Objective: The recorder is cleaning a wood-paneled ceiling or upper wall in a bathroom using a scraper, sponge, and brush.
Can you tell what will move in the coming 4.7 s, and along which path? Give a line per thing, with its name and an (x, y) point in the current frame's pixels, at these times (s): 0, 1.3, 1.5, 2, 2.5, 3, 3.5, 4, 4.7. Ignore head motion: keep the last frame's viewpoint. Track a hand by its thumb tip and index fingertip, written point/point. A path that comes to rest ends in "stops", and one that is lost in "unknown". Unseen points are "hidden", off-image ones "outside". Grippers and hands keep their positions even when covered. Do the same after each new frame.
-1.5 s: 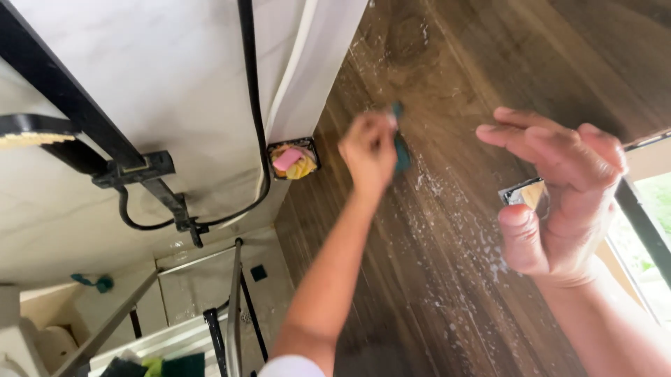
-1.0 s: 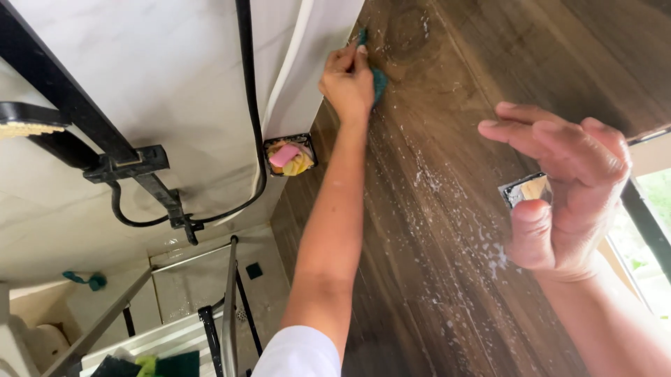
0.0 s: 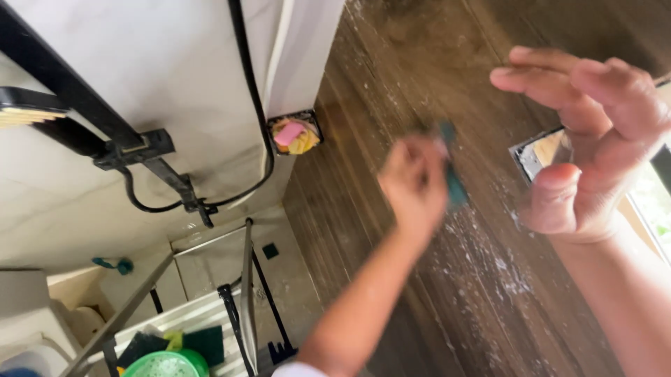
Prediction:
teal scouring pad: (451, 170) (438, 156) (478, 221) (450, 145) (476, 188) (457, 216) (466, 197) (463, 138) (519, 286)
left hand: (445, 169)/(447, 175) (439, 158)/(445, 163) (460, 179)/(463, 173) (444, 132)/(447, 123) (458, 173)/(460, 179) (444, 195)/(448, 199) (457, 181)/(463, 181) (452, 131)/(454, 125) (498, 257)/(500, 261)
right hand: (545, 190)/(594, 90) (575, 163)/(650, 67) (527, 155)/(598, 60) (526, 159)/(594, 66) (530, 165)/(588, 68) (531, 158)/(617, 66) (522, 158)/(604, 83) (536, 159)/(581, 89) unknown

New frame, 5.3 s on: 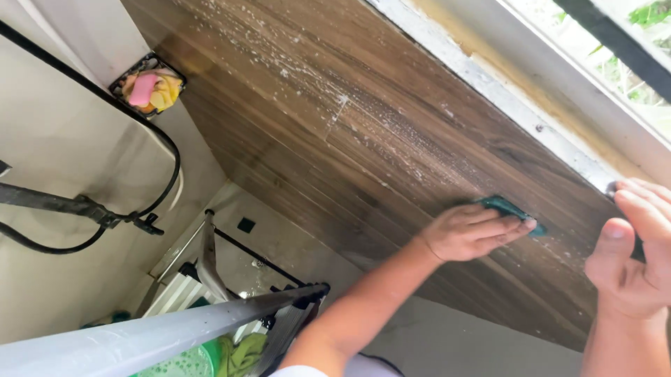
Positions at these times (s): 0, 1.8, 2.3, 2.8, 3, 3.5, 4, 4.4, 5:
teal scouring pad: (511, 212) outside (91, 77) (377, 373) outside outside outside outside (141, 357)
left hand: (496, 216)/(505, 214) outside (179, 69)/(149, 53) (403, 307)/(406, 277) outside (97, 370)/(80, 351) (143, 363)/(127, 356) (150, 347)/(144, 335) (150, 333)/(147, 324)

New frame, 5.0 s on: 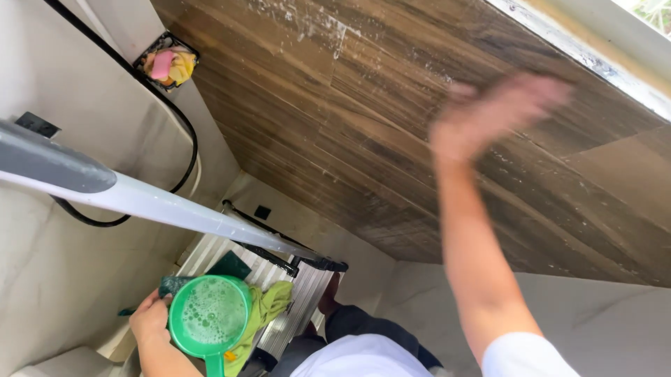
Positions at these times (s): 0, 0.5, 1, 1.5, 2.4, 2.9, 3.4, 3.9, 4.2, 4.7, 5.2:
teal scouring pad: (174, 285) (130, 297) (122, 342) stops
yellow scraper: hidden hidden hidden (272, 312) (466, 116) (434, 92) (400, 149) (364, 271) (465, 128) (445, 116) (472, 167)
green plastic water dipper: (211, 313) (211, 313) (203, 296) (188, 287) (187, 316) stops
left hand: (170, 295)/(166, 288) (149, 287)/(150, 272) (176, 288)/(176, 269) (165, 288)/(162, 275) (126, 322)/(165, 307) (116, 338)/(140, 316) (194, 335)/(194, 321) (362, 294)/(359, 266) (347, 296)/(337, 268) (321, 291)/(320, 272) (322, 285)/(322, 269)
right hand: (514, 117)/(570, 111) (297, 281)/(294, 284) (233, 347)/(229, 334) (292, 313)/(287, 306) (495, 116)/(503, 120) (418, 84)/(424, 81) (412, 141)/(411, 146) (365, 289)/(366, 266) (451, 126)/(461, 117) (441, 126)/(448, 110) (482, 164)/(497, 155)

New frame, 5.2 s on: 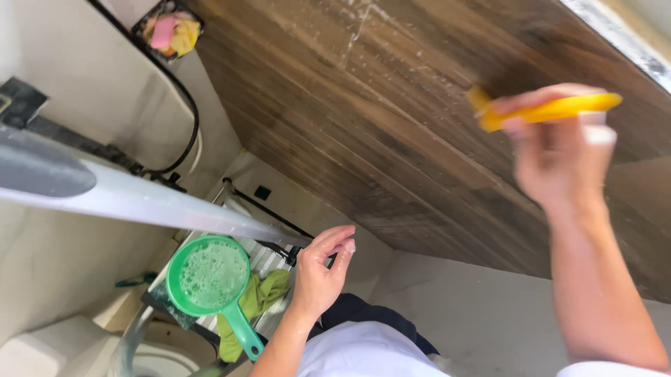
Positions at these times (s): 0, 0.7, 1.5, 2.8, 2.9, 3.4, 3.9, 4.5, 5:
yellow scraper: (540, 111) (634, 162) (601, 196) (665, 200) (619, 200) (619, 208) (586, 171) (557, 54) outside
left hand: (351, 243)/(351, 227) (341, 241)/(343, 228) (338, 240)/(341, 227) (334, 237)/(337, 226) (335, 238)/(339, 228) (333, 238)/(337, 228) (332, 238)/(335, 227) (332, 239)/(333, 228) (327, 240)/(329, 228)
right hand: (554, 107)/(573, 97) (618, 159)/(636, 156) (628, 199)/(647, 201) (630, 211)/(641, 206) (637, 207)/(644, 203) (650, 214)/(649, 216) (621, 174)/(611, 170) (504, 58)/(523, 46) outside

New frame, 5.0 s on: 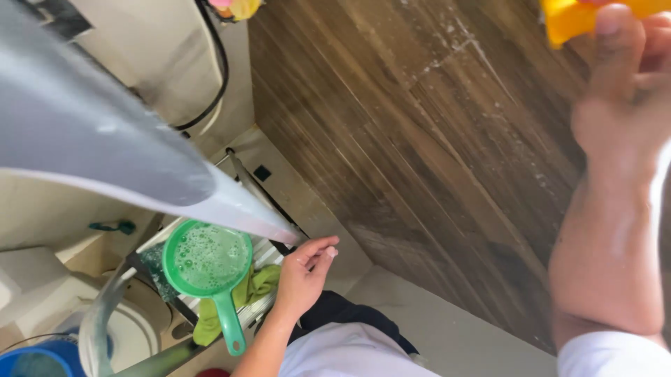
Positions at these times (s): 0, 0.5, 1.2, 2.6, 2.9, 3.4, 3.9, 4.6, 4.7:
yellow scraper: (582, 16) outside outside (563, 73) outside (513, 39) outside outside outside
left hand: (331, 251)/(335, 239) (330, 254)/(332, 237) (335, 265)/(337, 251) (547, 123)/(542, 61) (495, 20)/(479, 10) (500, 41)/(476, 7) outside outside outside
right hand: (558, 35)/(584, 10) outside outside unknown

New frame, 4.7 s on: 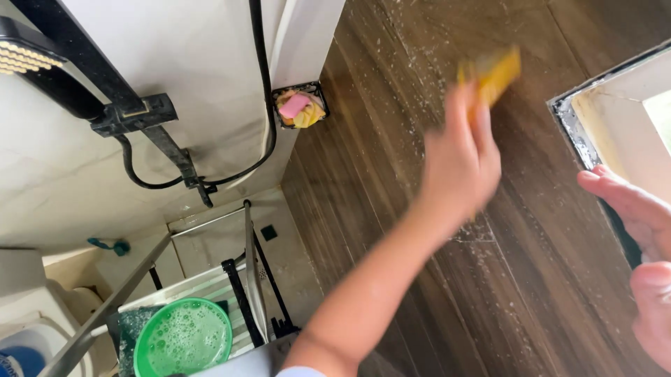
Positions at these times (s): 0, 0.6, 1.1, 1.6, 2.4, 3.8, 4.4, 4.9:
yellow scraper: (486, 89) (419, 27) (406, 35) (447, 109) (366, 22) (487, 205) (434, 48) (509, 108)
left hand: (482, 98)/(473, 74) outside outside (438, 97)/(428, 67) (362, 21)/(360, 7) (471, 212)/(465, 179) (435, 61)/(428, 44) (500, 137)/(495, 113)
right hand: (657, 278)/(601, 189) outside/(593, 187) (661, 254)/(590, 190) (658, 244)/(585, 188) (645, 275)/(591, 208) (635, 282)/(590, 203) (539, 242)/(545, 195) (560, 196)/(562, 170)

